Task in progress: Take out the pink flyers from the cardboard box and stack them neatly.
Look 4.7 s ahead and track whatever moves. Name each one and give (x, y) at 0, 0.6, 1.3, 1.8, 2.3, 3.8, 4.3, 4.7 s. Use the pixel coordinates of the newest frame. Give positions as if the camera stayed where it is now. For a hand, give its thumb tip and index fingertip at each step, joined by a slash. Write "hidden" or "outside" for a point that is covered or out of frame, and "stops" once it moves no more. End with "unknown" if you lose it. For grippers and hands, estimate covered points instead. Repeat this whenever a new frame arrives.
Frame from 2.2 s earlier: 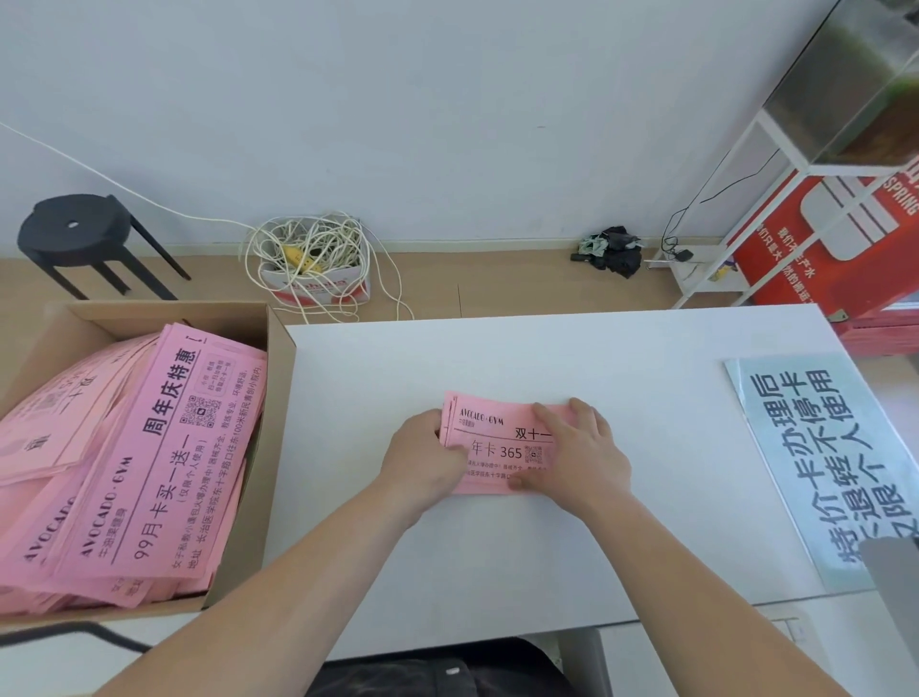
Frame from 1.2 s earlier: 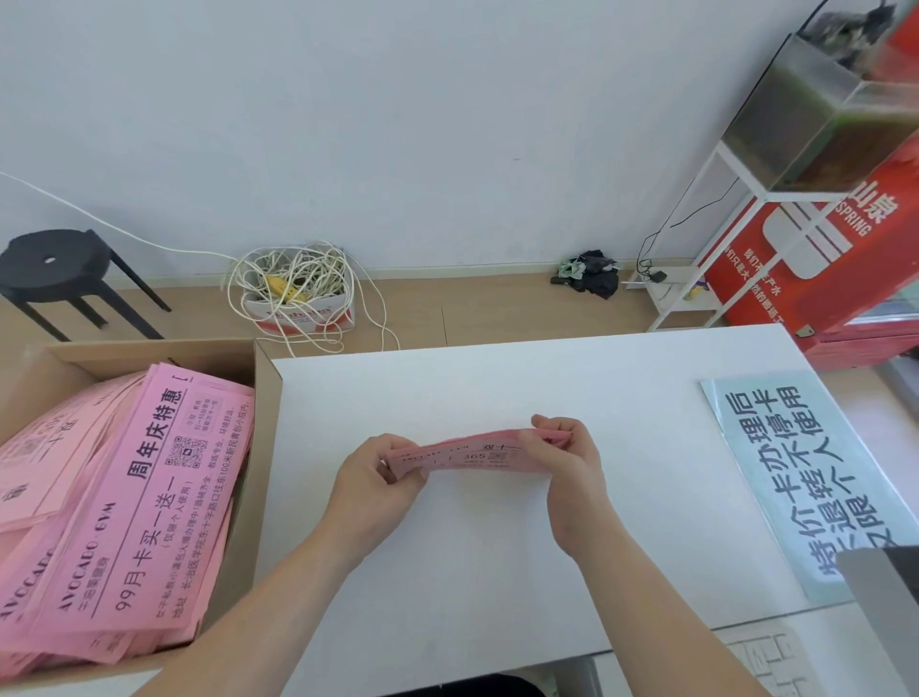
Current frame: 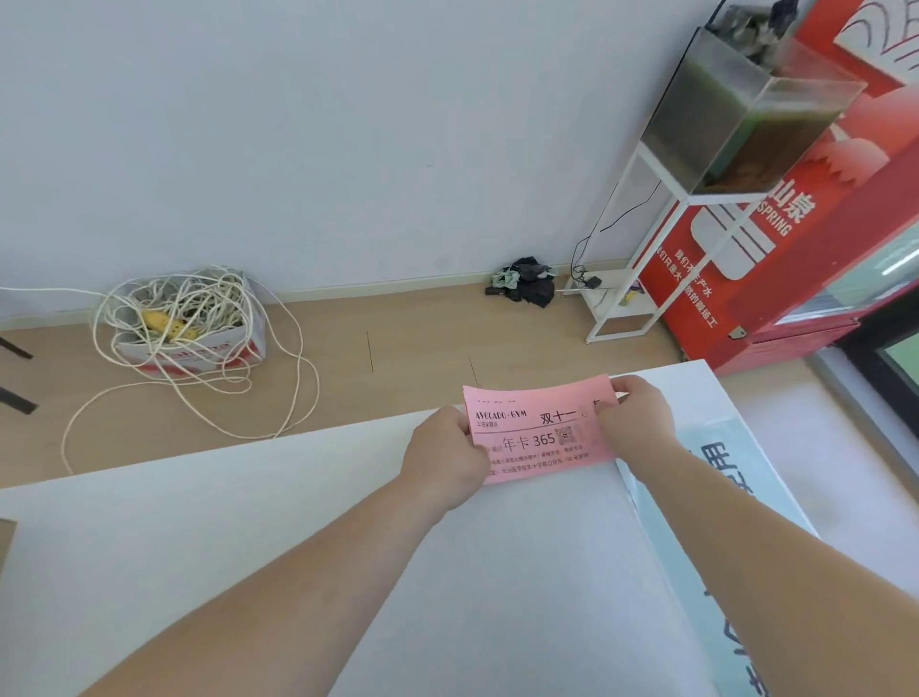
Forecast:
left hand: (469, 450)/(486, 446) (508, 483)/(501, 389) (516, 488)/(503, 405) (501, 482)/(501, 406) (511, 492)/(503, 389) (463, 441)/(473, 403) (453, 417)/(478, 379) (449, 415)/(479, 384)
right hand: (609, 406)/(600, 387) (564, 477)/(586, 380) (567, 465)/(579, 392) (563, 467)/(584, 389) (556, 475)/(578, 386) (599, 416)/(608, 377) (527, 484)/(505, 376) (521, 472)/(499, 379)

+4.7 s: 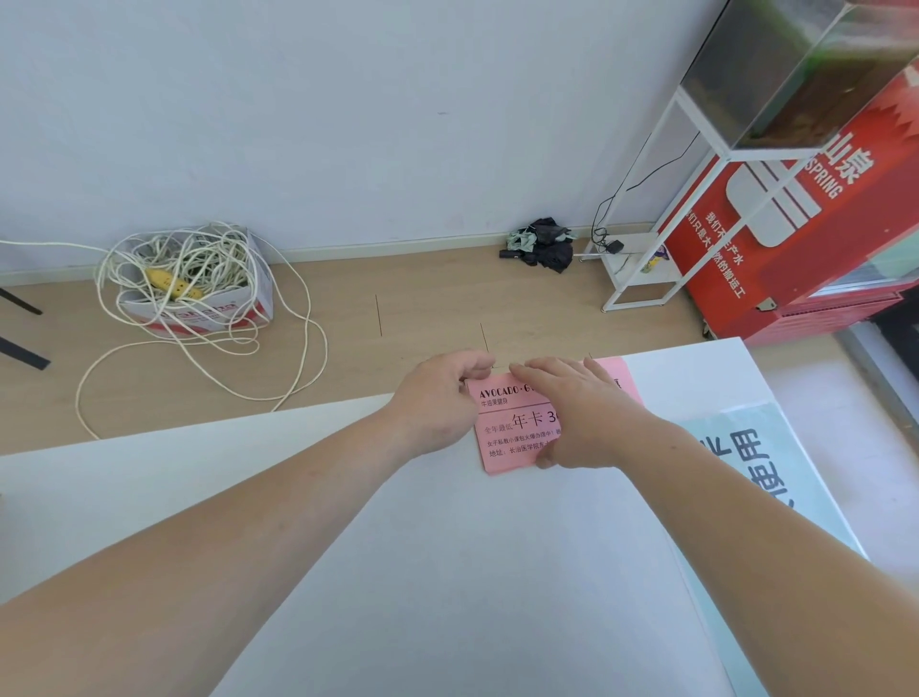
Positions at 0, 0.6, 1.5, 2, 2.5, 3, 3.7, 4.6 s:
left hand: (455, 394)/(489, 360) (428, 387)/(458, 360) unknown
right hand: (532, 457)/(512, 355) (500, 445)/(488, 356) outside outside unknown

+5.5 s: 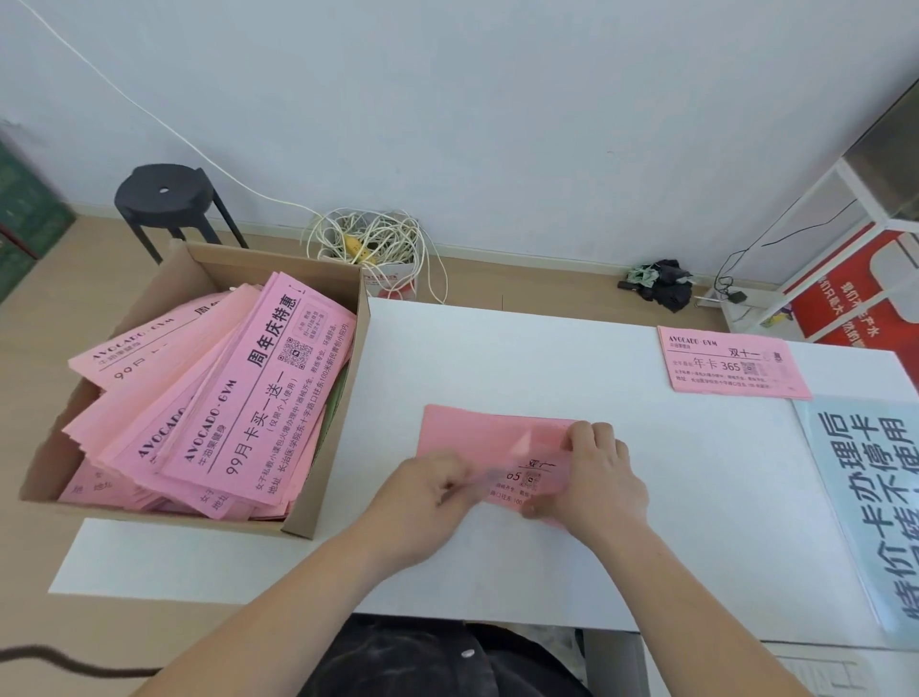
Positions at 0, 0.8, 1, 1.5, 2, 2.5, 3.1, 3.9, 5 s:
thin stack of pink 365 flyers: hidden hidden hidden hidden (522, 482) (524, 500) (522, 492) (522, 440) (517, 415)
left hand: (487, 479)/(484, 500) (467, 475)/(441, 433) (462, 468)/(438, 420) (453, 479)/(473, 477) (421, 461)/(431, 430) (463, 490)/(480, 476) (450, 474)/(471, 459) (456, 437)/(491, 427) (458, 414)/(471, 409)
right hand: (522, 510)/(566, 448) (521, 507)/(568, 426) (523, 506)/(562, 465) (524, 491)/(521, 446) (521, 469)/(522, 420) (521, 473)/(535, 450) (524, 493)/(543, 461) (613, 447)/(616, 448) (595, 405)/(579, 429)

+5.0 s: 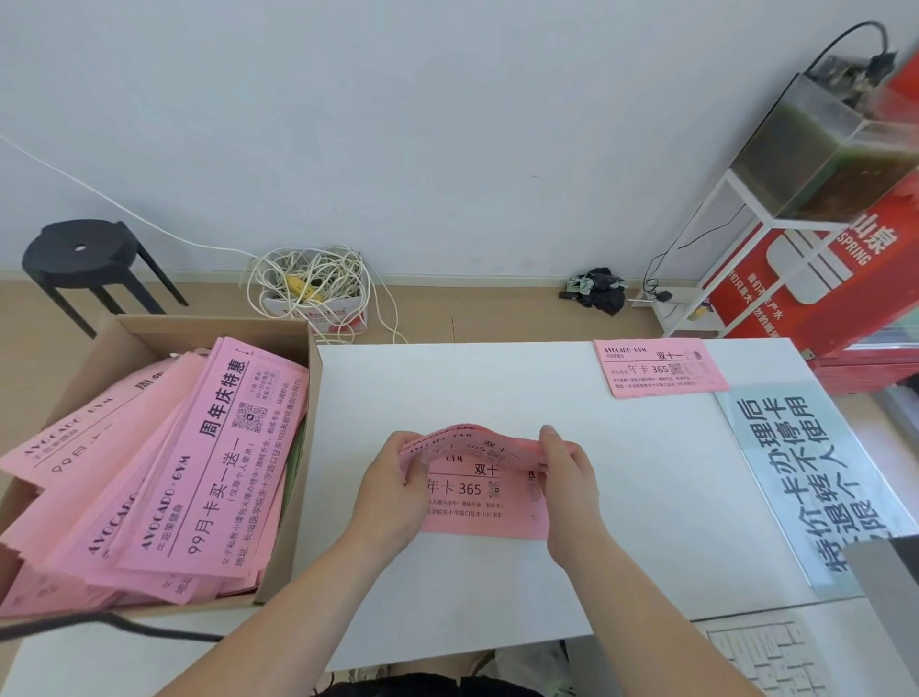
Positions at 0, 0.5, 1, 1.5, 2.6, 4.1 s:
thin stack of pink 365 flyers: (475, 446) (523, 404) (568, 403) (558, 402) (563, 382) (667, 350)
left hand: (419, 453)/(431, 447) (452, 400)/(461, 392) (498, 401)/(503, 379) (493, 396)/(500, 388) (491, 375)/(495, 384) (639, 403)/(617, 321)
right hand: (545, 426)/(534, 449) (586, 426)/(579, 406) (618, 439)/(611, 427) (610, 439)/(603, 425) (626, 417)/(621, 409) (675, 387)/(704, 338)

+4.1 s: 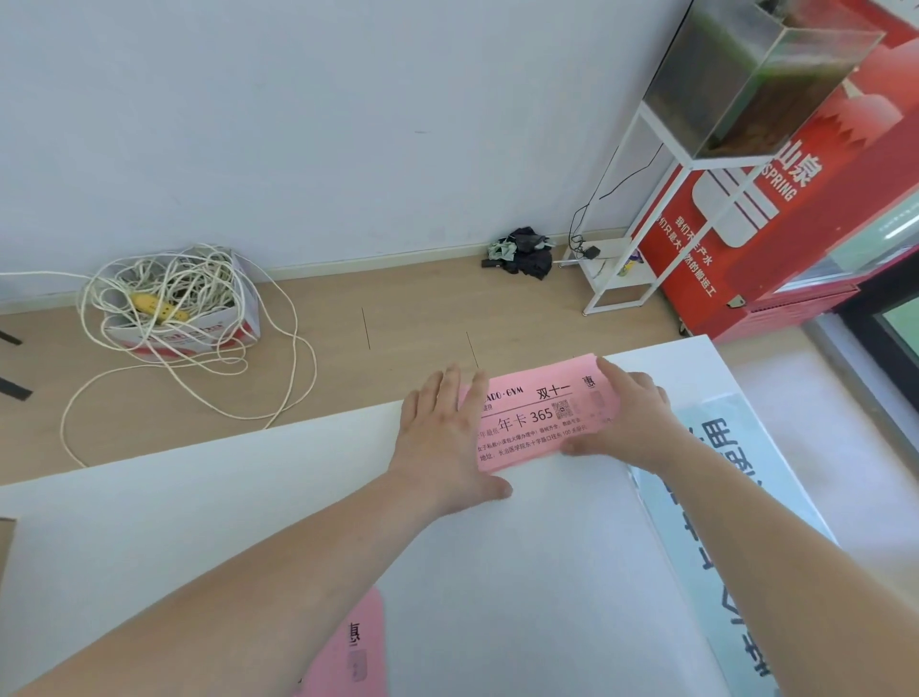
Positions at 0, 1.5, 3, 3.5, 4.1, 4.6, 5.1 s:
bunch of mixed pink flyers: (345, 654) (345, 654) (247, 688) outside outside outside outside
thin stack of pink 365 flyers: (537, 412) (535, 417) (527, 446) stops
left hand: (512, 483)/(477, 365) (506, 469)/(487, 373) outside outside outside outside outside
right hand: (562, 445)/(601, 360) (575, 453)/(556, 353) outside/(291, 629) outside/(268, 608) outside/(240, 662) outside/(269, 605) outside/(266, 671)

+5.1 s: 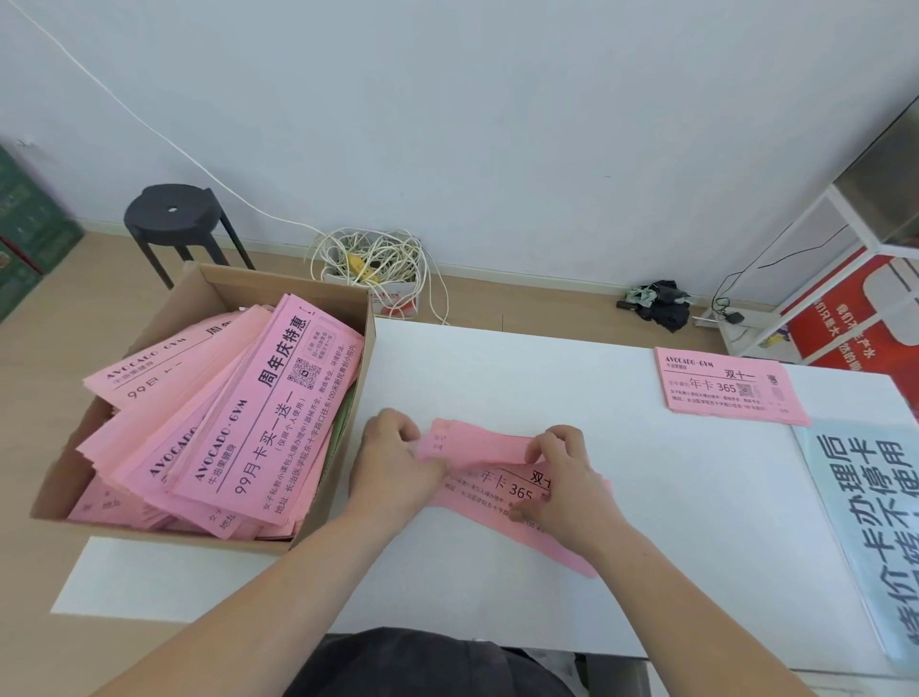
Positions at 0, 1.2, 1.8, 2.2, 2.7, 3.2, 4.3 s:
small bunch of pink 365 flyers: (514, 506) (567, 516) (564, 512) (599, 503) (574, 486) (578, 489) (607, 445)
single pink 199 flyer: hidden hidden (478, 449) (486, 411) (537, 439) (514, 451) (469, 576)
left hand: (451, 465)/(420, 442) (478, 452)/(478, 462) (466, 470)/(453, 459) (433, 390)/(441, 373) (519, 496)/(533, 495) (474, 473)/(486, 441) (429, 494)/(446, 497)
right hand: (514, 514)/(527, 464) (590, 484)/(579, 493) (573, 474)/(576, 480) (609, 466)/(603, 466) (607, 438)/(578, 451) (601, 439)/(589, 459) (611, 395)/(600, 414)

